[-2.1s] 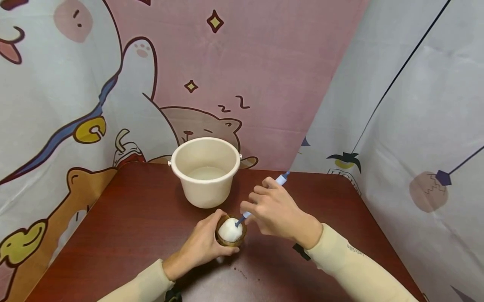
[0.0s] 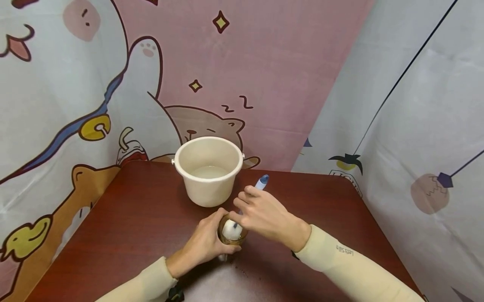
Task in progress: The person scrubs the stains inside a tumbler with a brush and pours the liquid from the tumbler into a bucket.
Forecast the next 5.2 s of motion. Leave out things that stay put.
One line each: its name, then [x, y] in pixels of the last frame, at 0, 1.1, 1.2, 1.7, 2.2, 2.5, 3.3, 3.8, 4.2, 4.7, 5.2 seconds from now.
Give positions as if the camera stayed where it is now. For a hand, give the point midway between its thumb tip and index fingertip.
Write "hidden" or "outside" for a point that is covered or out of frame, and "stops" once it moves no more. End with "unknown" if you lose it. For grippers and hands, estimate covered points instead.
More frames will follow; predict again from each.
blue-handled white sponge brush: [247, 206] [233, 207] [234, 206] [246, 201] [248, 202] [248, 203] [247, 204] [247, 202] stops
right hand: [244, 212] [237, 213] [239, 212] [253, 214] [246, 211] [249, 207] [250, 207] [251, 207] [255, 213] [245, 216] [244, 208]

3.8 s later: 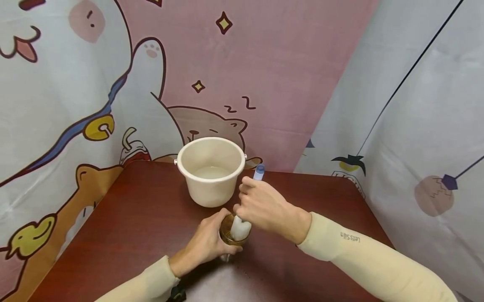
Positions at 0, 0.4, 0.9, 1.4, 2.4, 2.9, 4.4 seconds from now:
right hand: [253, 208] [257, 214] [247, 217] [246, 208] [258, 205] [255, 212] [255, 210]

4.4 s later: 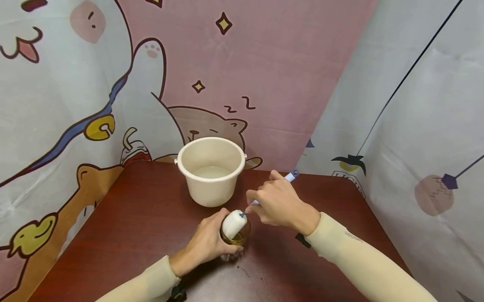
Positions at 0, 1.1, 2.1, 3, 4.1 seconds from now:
blue-handled white sponge brush: [259, 202] [267, 208] [275, 209] [286, 207] [289, 213]
right hand: [255, 209] [265, 213] [274, 212] [285, 208] [292, 216]

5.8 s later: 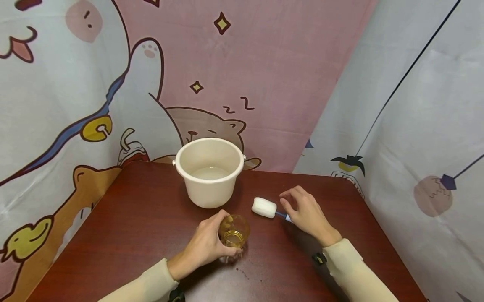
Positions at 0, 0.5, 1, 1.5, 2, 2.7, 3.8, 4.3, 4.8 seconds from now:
amber glass tumbler: [234, 232] [234, 233] [234, 233] [234, 233] [235, 233] [235, 233] [235, 233] [236, 228] [233, 214]
left hand: [240, 237] [241, 237] [241, 238] [241, 238] [241, 238] [241, 237] [240, 238] [243, 233] [242, 217]
right hand: [286, 200] [272, 185] [264, 176] [252, 166] [242, 158] [234, 155] stops

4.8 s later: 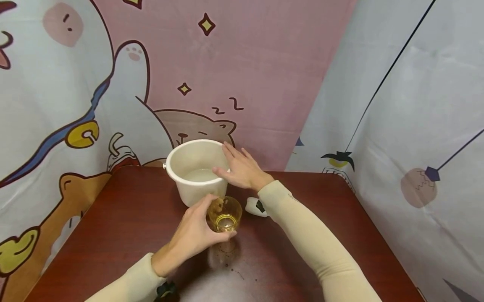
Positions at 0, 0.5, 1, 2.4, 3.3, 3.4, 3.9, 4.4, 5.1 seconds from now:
amber glass tumbler: [225, 215] [209, 188] [192, 166] [184, 141] [183, 138] [183, 139] [185, 139] [186, 143] [187, 146]
left hand: [234, 218] [219, 190] [200, 166] [189, 143] [188, 139] [188, 139] [190, 140] [192, 141] [194, 143]

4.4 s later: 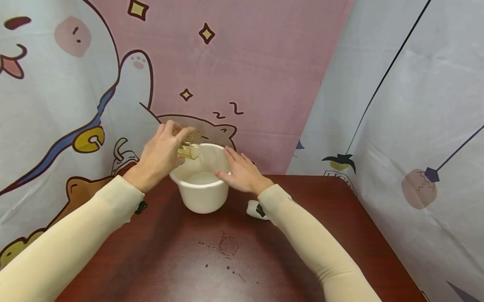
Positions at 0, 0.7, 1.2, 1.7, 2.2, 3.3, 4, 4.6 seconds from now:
amber glass tumbler: [188, 146] [189, 149] [188, 150] [189, 151] [190, 154] [194, 159] [197, 171] [209, 191]
left hand: [193, 144] [195, 146] [193, 146] [195, 150] [196, 153] [198, 159] [203, 170] [217, 193]

